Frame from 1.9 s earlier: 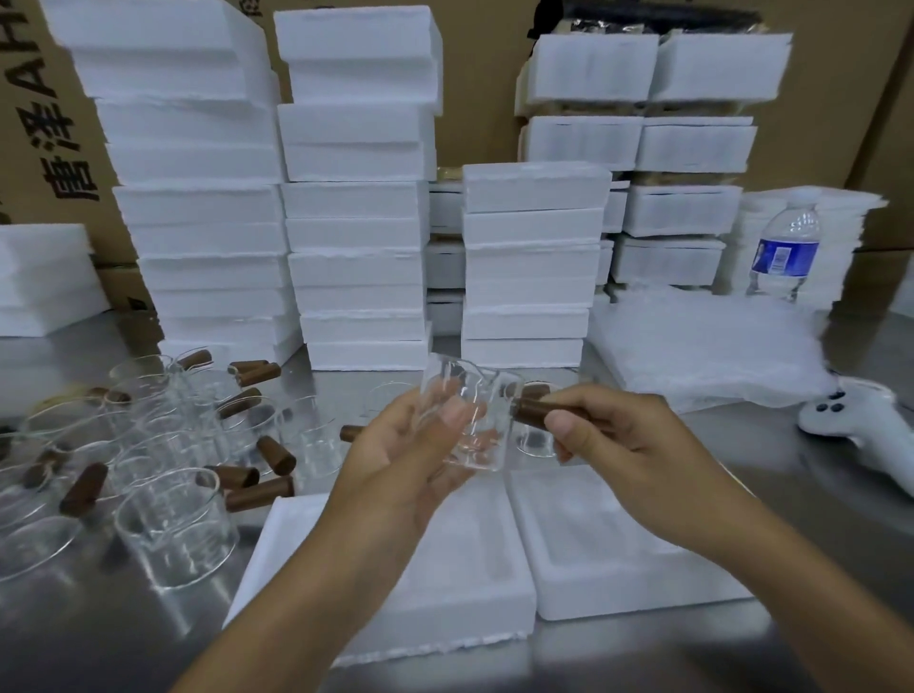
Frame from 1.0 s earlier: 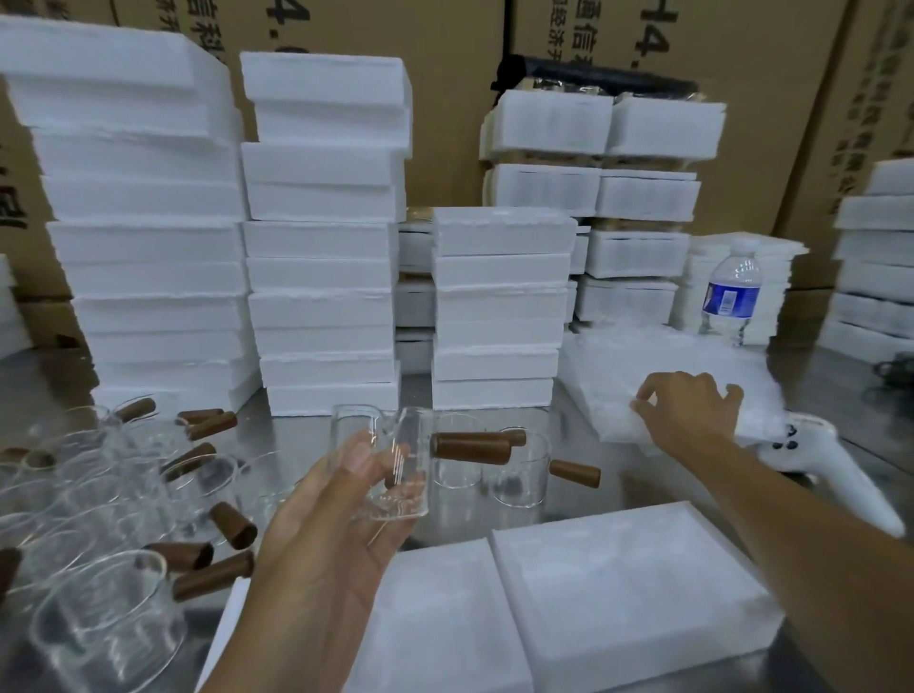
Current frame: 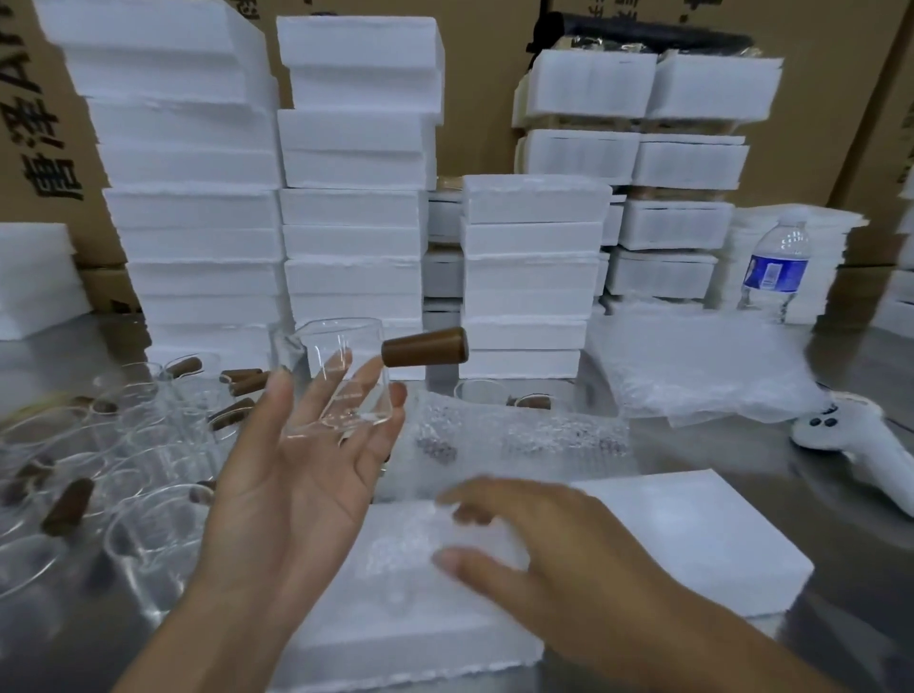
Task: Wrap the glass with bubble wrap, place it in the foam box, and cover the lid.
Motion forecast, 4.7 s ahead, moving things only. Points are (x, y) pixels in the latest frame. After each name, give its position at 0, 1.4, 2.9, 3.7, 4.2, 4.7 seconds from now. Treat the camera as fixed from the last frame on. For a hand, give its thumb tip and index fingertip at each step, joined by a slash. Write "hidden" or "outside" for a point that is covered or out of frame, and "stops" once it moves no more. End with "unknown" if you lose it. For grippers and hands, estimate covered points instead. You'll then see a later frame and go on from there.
glass cup with wooden handle: (340, 372) (630, 340) (562, 402) (552, 420) (551, 426) (548, 388)
bubble wrap bag: (486, 479) (565, 490) (534, 420) (594, 435) (573, 429) (566, 417)
left hand: (288, 372)/(359, 346) (661, 513)/(607, 470) (505, 374)/(518, 389) (574, 402)/(570, 408) (579, 425)/(568, 410) (616, 444)/(606, 422)
right hand: (422, 566)/(415, 481) (641, 380)/(640, 378) (627, 425)/(620, 405) (590, 431)/(571, 418) (558, 463)/(556, 460) (569, 459)/(561, 466)

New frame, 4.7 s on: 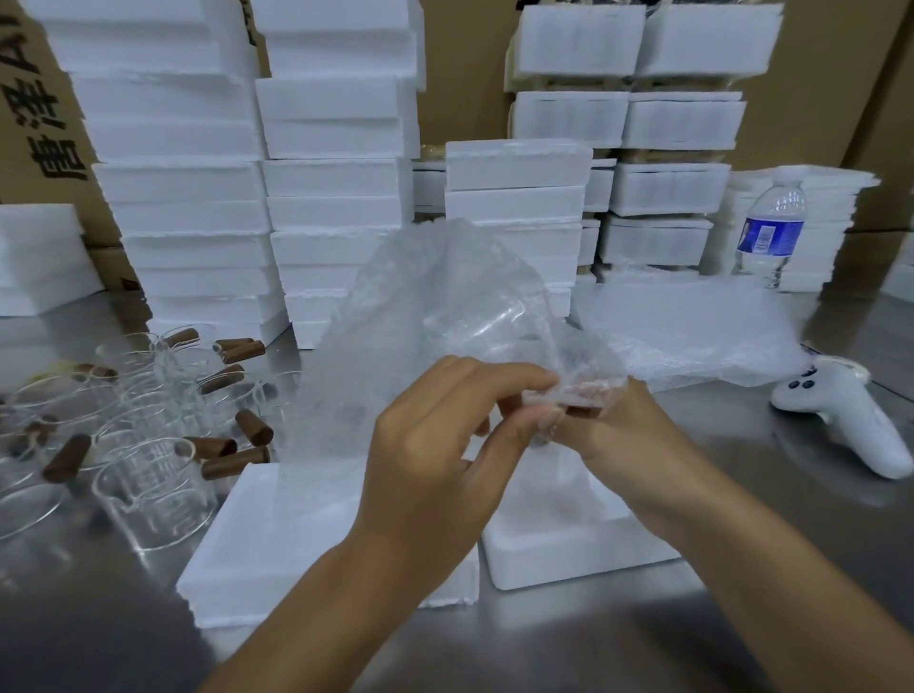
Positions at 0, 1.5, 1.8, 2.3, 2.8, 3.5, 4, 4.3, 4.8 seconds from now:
glass cup with wooden handle: (500, 343) (472, 398) (422, 387) (421, 394) (433, 401) (410, 383) (457, 394) (469, 397) (478, 417)
bubble wrap bag: (443, 343) (516, 373) (472, 351) (491, 354) (518, 338) (486, 278) (514, 293) (516, 291) (519, 344)
left hand: (543, 388)/(538, 369) (459, 365)/(481, 343) (400, 338)/(461, 338) (381, 340)/(453, 353) (415, 355)/(468, 343) (402, 352)/(418, 307) (448, 365)/(441, 343) (503, 443)/(459, 333) (508, 451)/(485, 390)
right hand: (519, 411)/(511, 418) (510, 427)/(503, 419) (605, 315)/(507, 363) (606, 304)/(605, 298) (674, 258)/(669, 259) (502, 394)/(512, 366) (527, 374)/(517, 377) (529, 370)/(526, 379) (573, 328)/(589, 350)

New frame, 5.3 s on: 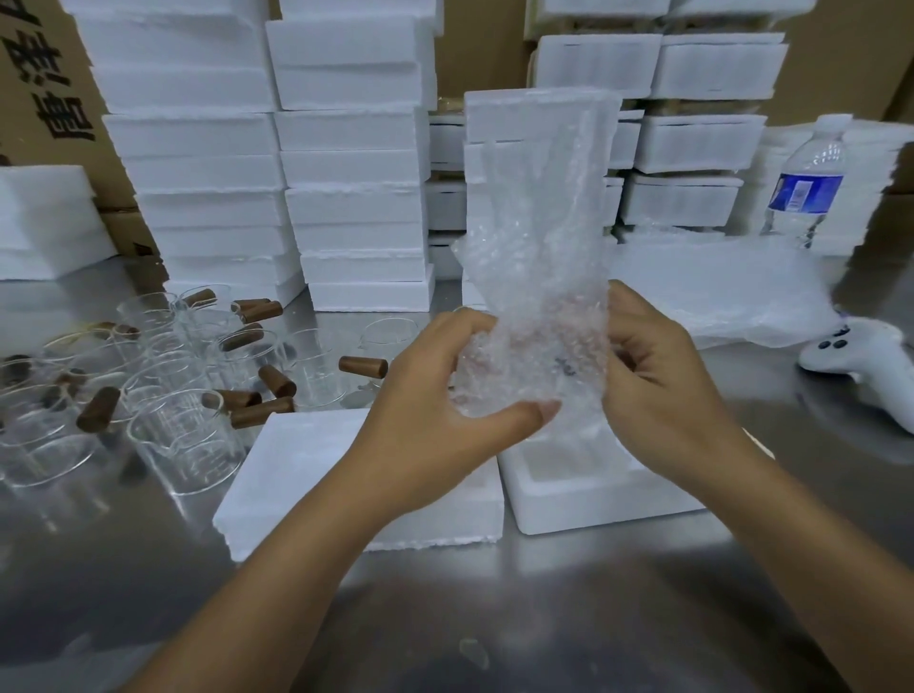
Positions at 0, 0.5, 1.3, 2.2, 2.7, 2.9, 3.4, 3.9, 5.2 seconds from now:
glass cup with wooden handle: (511, 366) (516, 380) (528, 392) (489, 347) (492, 358) (505, 372) (583, 400) (569, 426) (582, 409)
bubble wrap bag: (540, 293) (544, 321) (559, 356) (515, 340) (518, 352) (526, 367) (602, 397) (586, 425) (606, 409)
white foam box base: (624, 472) (624, 472) (624, 472) (624, 472) (624, 472) (624, 472) (624, 472) (624, 472) (645, 450)
left hand: (566, 398)/(531, 330) (569, 419)/(535, 348) (585, 436)/(573, 334) (538, 364)/(482, 328) (526, 382)/(508, 370) (544, 405)/(526, 383) (578, 435)/(577, 367) (559, 416)/(563, 402) (501, 419)/(498, 353)
right hand: (544, 325)/(516, 326) (610, 277)/(588, 280) (536, 359)/(551, 313) (651, 251)/(595, 271) (582, 311)/(572, 297) (577, 313)/(567, 309) (648, 349)/(637, 345) (620, 402)/(619, 397) (669, 396)/(680, 418)

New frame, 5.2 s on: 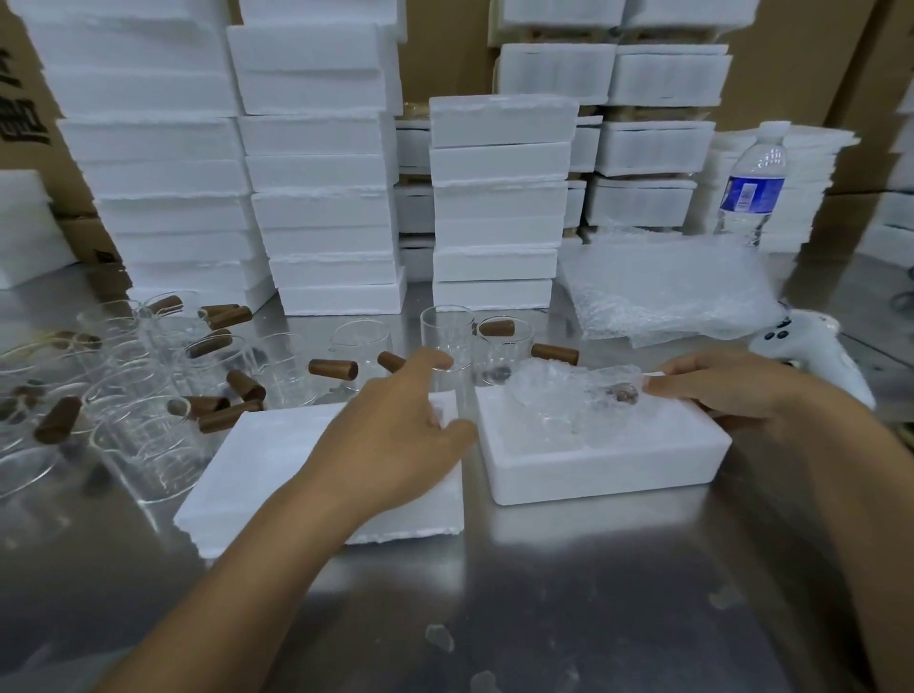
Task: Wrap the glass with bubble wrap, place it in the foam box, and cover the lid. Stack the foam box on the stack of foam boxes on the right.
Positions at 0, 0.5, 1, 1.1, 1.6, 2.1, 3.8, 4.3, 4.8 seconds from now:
glass cup with wooden handle: (546, 402) (454, 411) (449, 421) (449, 421) hidden hidden hidden hidden hidden
bubble wrap bag: (568, 402) (477, 412) (471, 422) (471, 422) hidden hidden hidden hidden hidden
white foam box base: (600, 437) (504, 446) (497, 460) (497, 460) (497, 460) (497, 460) (491, 473) (465, 398) hidden
white foam box lid: (326, 474) (401, 391) (484, 298) (488, 316) (500, 380) (492, 382) (484, 393) (438, 308) hidden
right hand: (627, 387)/(638, 407) (557, 379)/(575, 412) (617, 264)/(567, 284) (596, 274)/(575, 292) (586, 343)/(553, 345) (563, 339)/(552, 348) (572, 410)/(567, 407) (571, 317)/(587, 311) unknown

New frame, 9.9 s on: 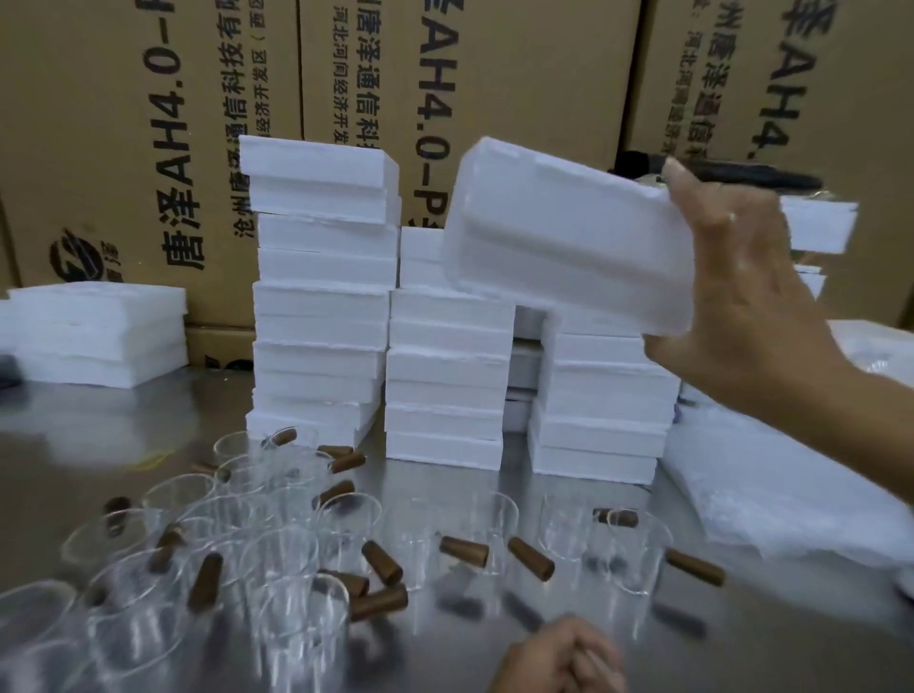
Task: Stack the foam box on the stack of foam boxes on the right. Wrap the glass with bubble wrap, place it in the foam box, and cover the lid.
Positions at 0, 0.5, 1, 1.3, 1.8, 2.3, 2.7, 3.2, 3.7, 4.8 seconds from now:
white foam box lid: hidden (752, 659) outside outside outside outside outside outside stops
glass cup with wooden handle: (303, 629) (303, 629) (303, 629) (303, 629) (303, 629) (305, 624) (306, 621) (313, 604) (430, 578) (597, 575)

